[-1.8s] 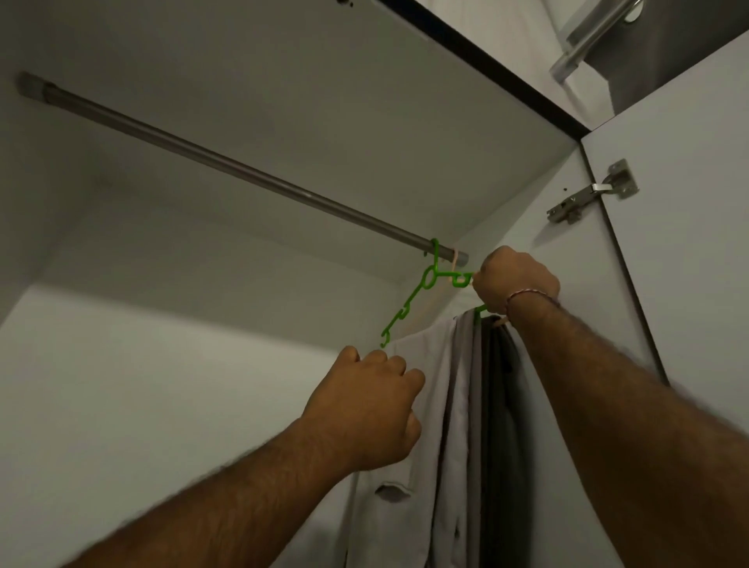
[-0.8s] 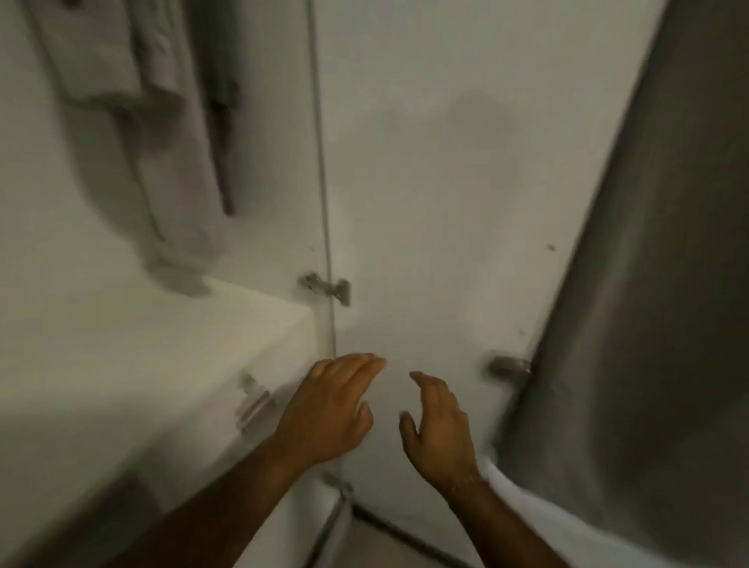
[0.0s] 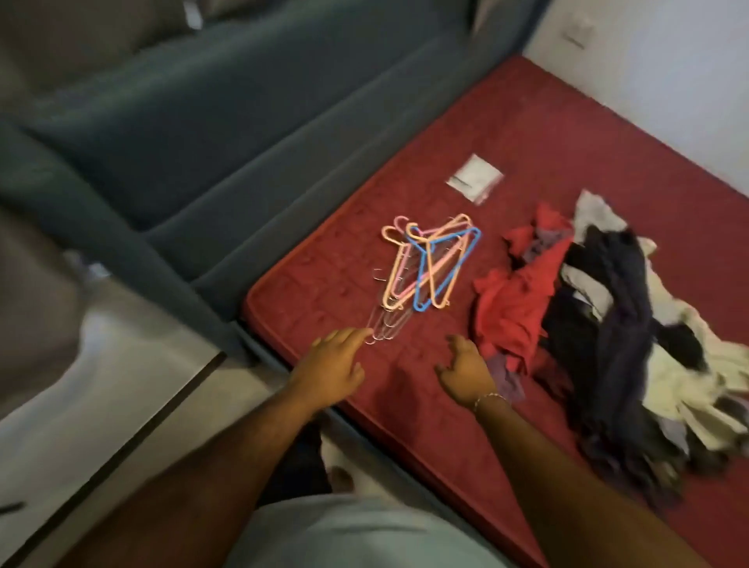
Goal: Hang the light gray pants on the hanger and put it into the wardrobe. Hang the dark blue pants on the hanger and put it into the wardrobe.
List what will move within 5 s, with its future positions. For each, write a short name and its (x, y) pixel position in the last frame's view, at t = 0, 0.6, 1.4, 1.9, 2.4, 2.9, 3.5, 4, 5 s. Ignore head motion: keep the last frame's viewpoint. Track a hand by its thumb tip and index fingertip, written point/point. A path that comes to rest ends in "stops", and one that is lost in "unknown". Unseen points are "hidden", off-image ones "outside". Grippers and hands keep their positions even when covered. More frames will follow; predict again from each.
dark blue pants: (620, 340) (620, 340) (626, 334) (623, 325) (547, 332) (514, 299) (555, 249) (545, 315) (661, 327)
left hand: (359, 367)/(368, 329) (522, 338)/(532, 325) (558, 383)/(561, 374) (604, 351)/(608, 338) (555, 303)/(552, 343) (521, 212)/(513, 212) (589, 197)/(576, 183) (549, 225)/(520, 195) (691, 238)/(608, 224)
right hand: (436, 374)/(446, 347) (569, 402)/(583, 386) (603, 377)/(600, 375) (624, 393)/(620, 390) (601, 309)/(584, 310) (557, 317)/(563, 306) (585, 216)/(640, 184) (679, 263)/(663, 240) outside

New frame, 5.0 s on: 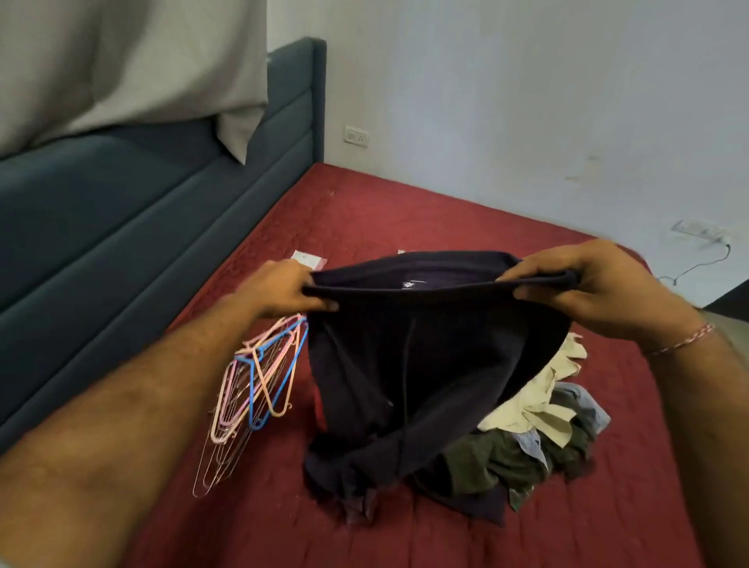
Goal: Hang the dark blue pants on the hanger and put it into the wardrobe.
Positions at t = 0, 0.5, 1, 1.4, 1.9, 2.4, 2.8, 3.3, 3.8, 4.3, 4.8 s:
dark blue pants: (415, 369) (413, 259) (395, 198) (411, 204) (413, 167) (475, 71) outside (509, 66) outside (429, 312) (401, 381)
left hand: (341, 304)/(312, 304) (285, 86)/(312, 31) outside outside outside outside unknown
right hand: (517, 295)/(501, 286) (586, 161)/(627, 160) outside outside outside outside unknown

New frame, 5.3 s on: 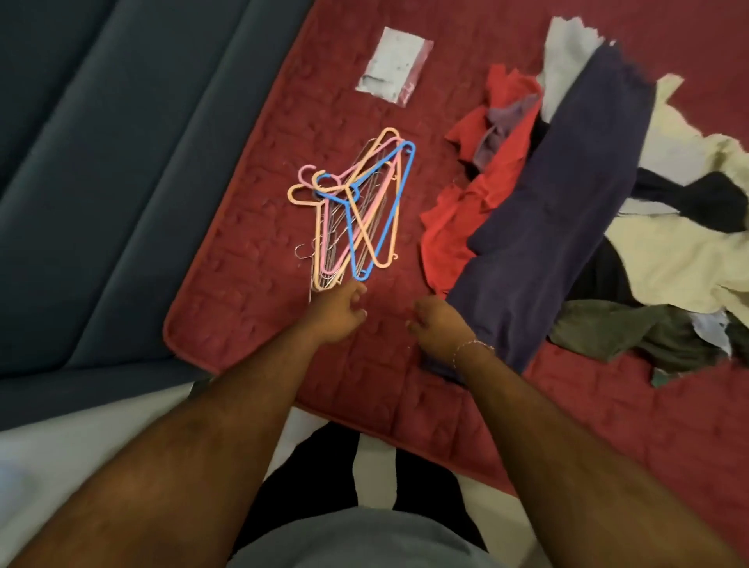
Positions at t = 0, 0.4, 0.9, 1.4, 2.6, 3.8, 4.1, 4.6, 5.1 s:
dark blue pants: (550, 223) (550, 223) (550, 223) (550, 223) (506, 271) (531, 265) (540, 252) (568, 217) (706, 48)
peach plastic hanger: (372, 193) (371, 190) (395, 174) (467, 189) (473, 365) (542, 260) (565, 207) (637, 141) outside
bunch of plastic and wire hangers: (348, 223) (348, 223) (344, 217) (331, 230) (344, 225) stops
left hand: (363, 315)/(365, 293) (319, 296)/(322, 278) (319, 293)/(325, 280) (384, 283)/(364, 232) (405, 377)/(406, 355) (470, 250)/(467, 243) (483, 241)/(471, 228) (528, 178)/(518, 182) outside
right hand: (409, 328)/(414, 317) (363, 282)/(365, 271) (411, 240)/(415, 230) (533, 272)/(523, 271) (472, 381)/(482, 383) (530, 403)/(539, 393) (548, 411)/(544, 394) (563, 423)/(569, 418) outside

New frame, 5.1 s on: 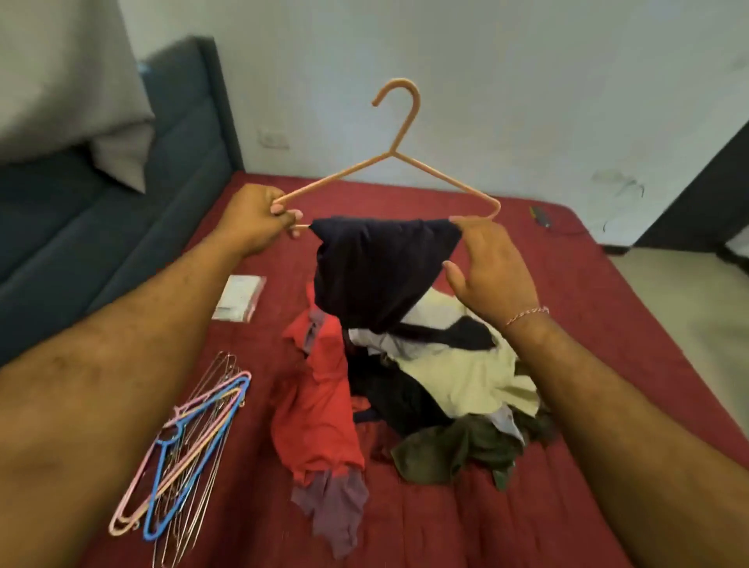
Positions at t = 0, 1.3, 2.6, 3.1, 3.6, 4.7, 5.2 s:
dark blue pants: (380, 269) (320, 289) outside (77, 261) (206, 216) (245, 250) (235, 229)
peach plastic hanger: (392, 178) (262, 85) outside outside outside outside outside
left hand: (296, 218)/(279, 226) (219, 177)/(242, 134) outside outside outside/(26, 81) (29, 143)/(95, 203) outside
right hand: (449, 270)/(457, 228) (336, 162)/(355, 162) outside outside outside outside outside

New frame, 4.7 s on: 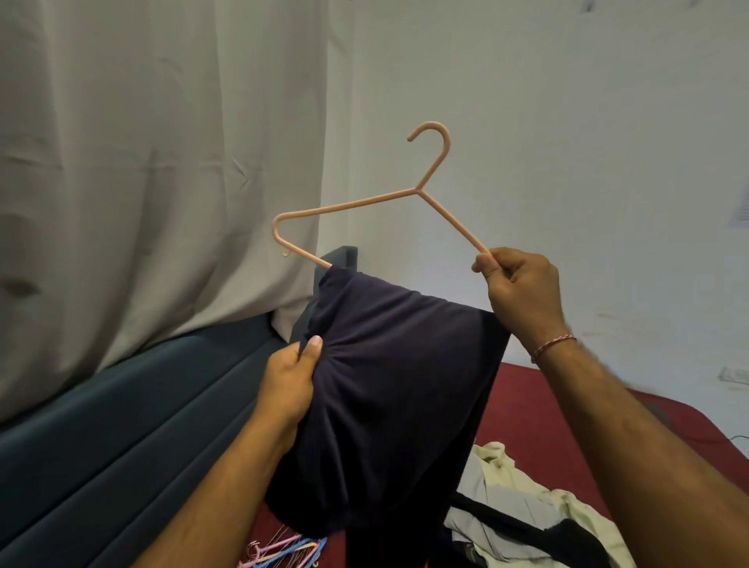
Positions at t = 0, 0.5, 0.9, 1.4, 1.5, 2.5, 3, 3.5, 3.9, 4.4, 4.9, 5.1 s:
dark blue pants: (392, 404) (387, 389) (317, 387) (167, 391) (128, 415) hidden hidden hidden hidden hidden hidden hidden
peach plastic hanger: (412, 223) (357, 222) (335, 212) (154, 208) (112, 220) hidden hidden hidden hidden hidden hidden hidden
left hand: (318, 338)/(327, 366) (321, 294)/(315, 293) (249, 273)/(260, 264) (65, 227)/(53, 247) outside unknown
right hand: (481, 253)/(473, 262) (442, 244)/(435, 253) (419, 238)/(412, 249) (287, 247)/(280, 255) (253, 261)/(246, 270) unknown

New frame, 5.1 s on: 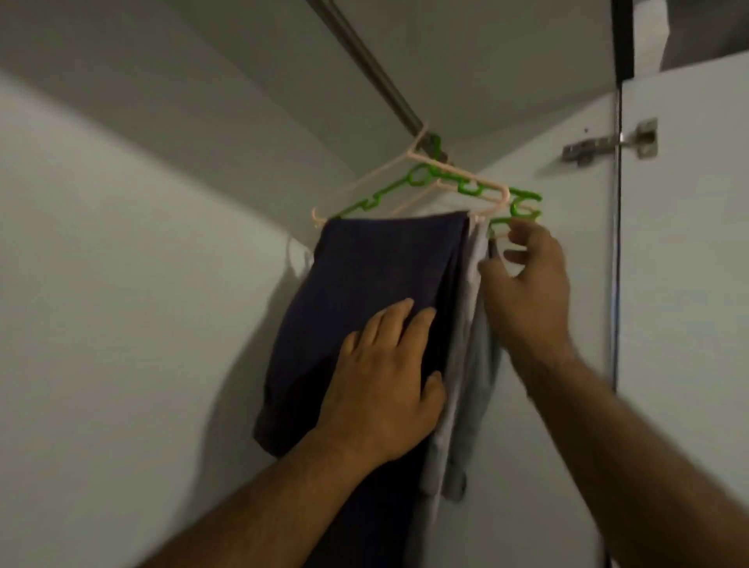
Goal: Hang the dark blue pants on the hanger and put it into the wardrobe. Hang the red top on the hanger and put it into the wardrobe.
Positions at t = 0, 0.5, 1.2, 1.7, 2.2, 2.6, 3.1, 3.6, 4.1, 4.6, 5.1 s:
dark blue pants: (357, 316) outside hidden hidden hidden hidden hidden hidden hidden hidden hidden

